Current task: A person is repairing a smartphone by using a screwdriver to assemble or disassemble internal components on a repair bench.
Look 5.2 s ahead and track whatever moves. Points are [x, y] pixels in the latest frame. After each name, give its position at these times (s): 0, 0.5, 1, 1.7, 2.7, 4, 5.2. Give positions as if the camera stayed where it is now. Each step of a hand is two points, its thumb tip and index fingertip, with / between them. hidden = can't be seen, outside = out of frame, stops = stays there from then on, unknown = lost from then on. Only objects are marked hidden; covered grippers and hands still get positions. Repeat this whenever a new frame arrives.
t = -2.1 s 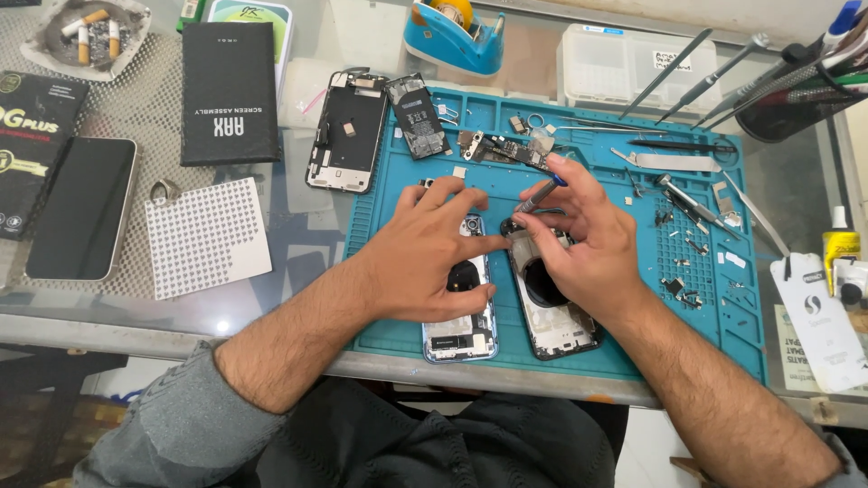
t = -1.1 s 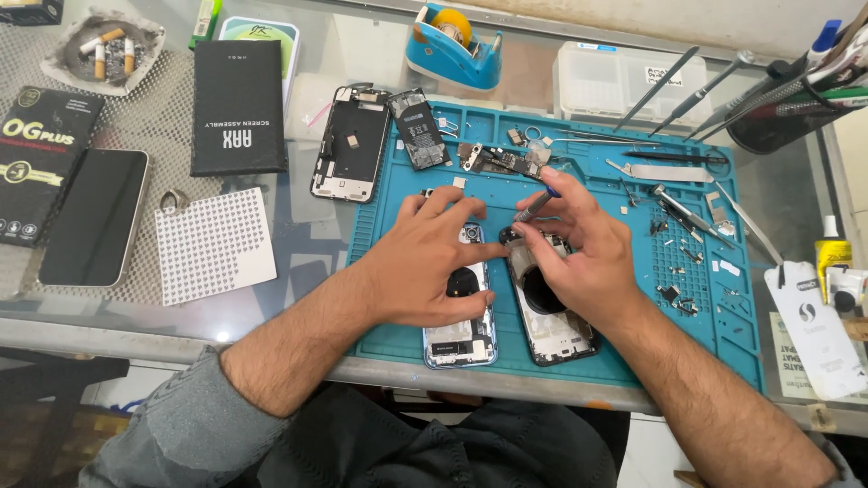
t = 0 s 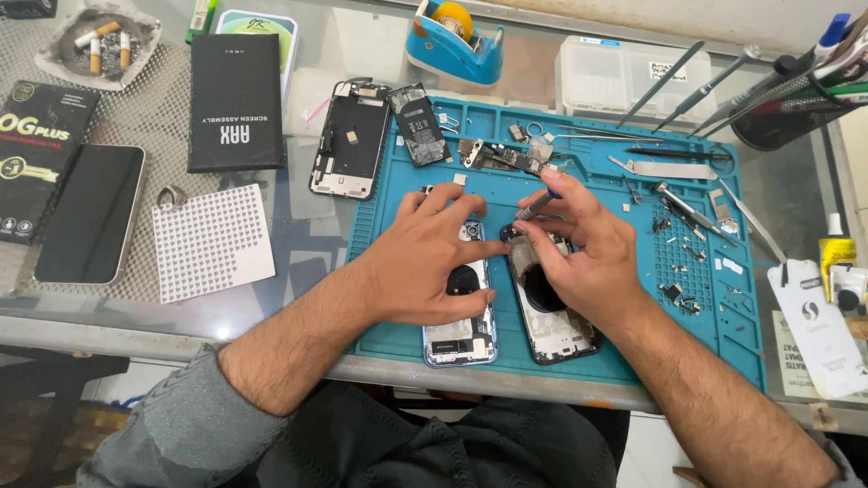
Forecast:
blue-capped precision screwdriver: [536, 207] [561, 189] [524, 183] [530, 160] [525, 176] [518, 176] [513, 181]
left hand: [491, 298]/[500, 252] [471, 239]/[470, 235] [428, 208]/[438, 206] [452, 218]/[466, 197] [462, 215]/[464, 211] [457, 213]/[462, 206] [461, 218]/[461, 215]
right hand: [526, 223]/[548, 169] [537, 218]/[596, 140] [501, 213]/[565, 120] [509, 182]/[583, 106] [496, 199]/[573, 129] [493, 199]/[564, 131] [485, 203]/[552, 140]

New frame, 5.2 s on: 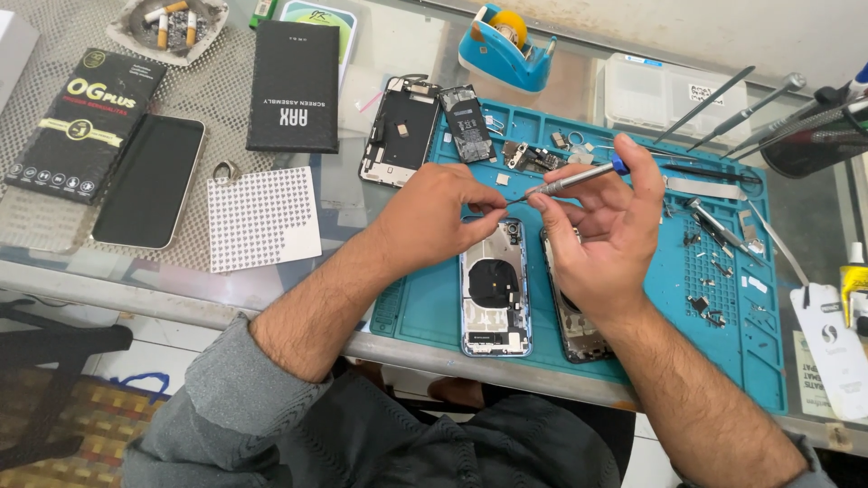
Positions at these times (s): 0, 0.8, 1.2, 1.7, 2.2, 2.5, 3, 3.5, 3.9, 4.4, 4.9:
blue-capped precision screwdriver: [572, 180] [499, 198] [495, 200] [493, 201] [489, 201] [487, 198] [484, 194] [495, 194] [623, 150] [636, 196] [632, 201]
left hand: [507, 214]/[506, 212] [448, 230]/[447, 227] [456, 233]/[446, 226] [456, 233]/[447, 225] [455, 232]/[446, 223] [456, 233]/[445, 223] [454, 232]/[447, 223] [454, 233]/[446, 224] [450, 231]/[445, 235] [457, 218]/[449, 221] [467, 211]/[461, 217]
right hand: [539, 200]/[619, 143] [488, 216]/[511, 162] [487, 216]/[504, 164] [485, 218]/[499, 169] [484, 216]/[493, 167] [477, 213]/[481, 168] [478, 209]/[476, 163] [493, 208]/[503, 155] [597, 170]/[674, 95] [620, 209]/[637, 180] [624, 209]/[635, 183]

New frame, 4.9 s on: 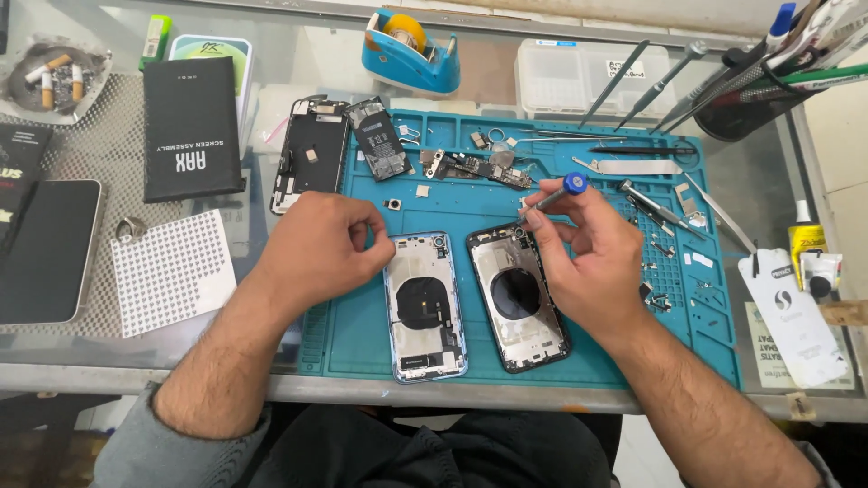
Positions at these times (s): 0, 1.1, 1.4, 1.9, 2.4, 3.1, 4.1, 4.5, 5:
blue-capped precision screwdriver: [549, 199] [714, 171] [658, 156] [614, 174] [625, 176] [620, 169] stops
gray precision screwdriver with silver cap: [658, 88] [658, 88] [658, 88] [658, 88] [658, 88] [658, 86] [541, 179] [534, 195] [531, 197]
left hand: [382, 234]/[379, 240] [370, 197]/[374, 202] [367, 193]/[371, 193] [371, 197]/[374, 194] [371, 199]/[372, 197] [372, 196]/[372, 195] [400, 218]/[403, 216] stops
right hand: [537, 212]/[543, 183] [691, 155]/[701, 118] [660, 155]/[654, 132] [642, 154]/[626, 148] [684, 171]/[667, 176] [629, 113]/[643, 84] [522, 207]/[570, 127] [513, 222]/[560, 151] [513, 222]/[554, 155]

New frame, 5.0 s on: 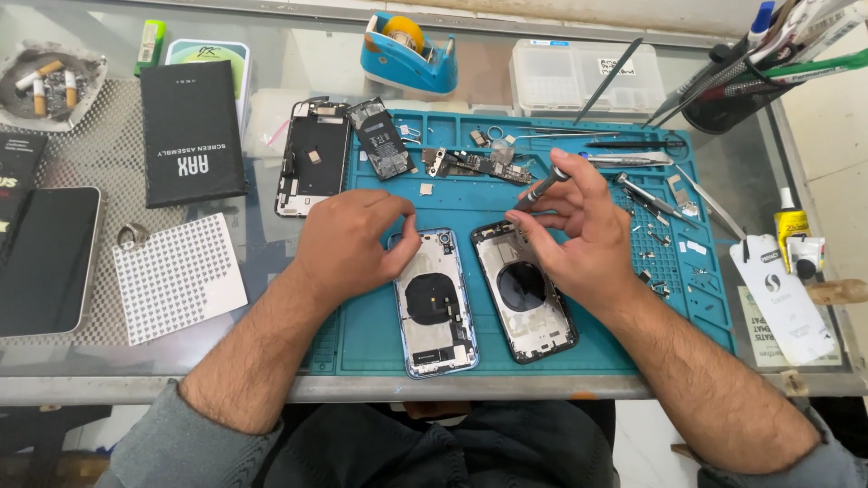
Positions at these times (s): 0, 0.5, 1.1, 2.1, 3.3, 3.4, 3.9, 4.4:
gray precision screwdriver with silver cap: [538, 191] [523, 203] [527, 203] [533, 196] [534, 195] stops
right hand: [519, 216]/[559, 150] [516, 224]/[537, 165] [515, 219]/[537, 168] [522, 216]/[555, 152] [517, 219]/[559, 149] [518, 219]/[561, 149] [518, 219]/[569, 148] [516, 221]/[576, 146]

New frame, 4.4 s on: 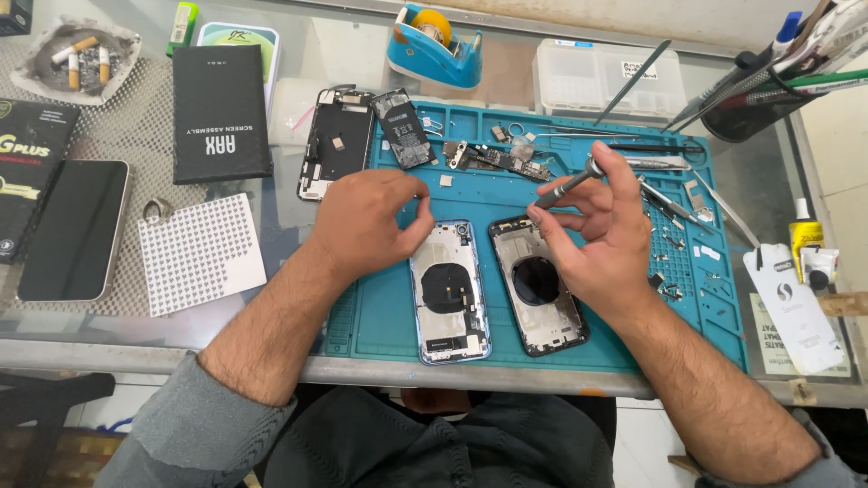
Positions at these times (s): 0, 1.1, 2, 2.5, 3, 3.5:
gray precision screwdriver with silver cap: [564, 187] [596, 169] [601, 172] [584, 179] stops
left hand: [425, 197]/[426, 196] [502, 239]/[501, 232] [506, 219]/[498, 216] [430, 228]/[429, 224] [413, 205]/[415, 204] [389, 196]/[388, 199]
right hand: [535, 214]/[601, 142] [558, 200]/[637, 124] [566, 201]/[647, 123] [549, 209]/[625, 131] [548, 206]/[625, 128] [549, 204]/[631, 125]

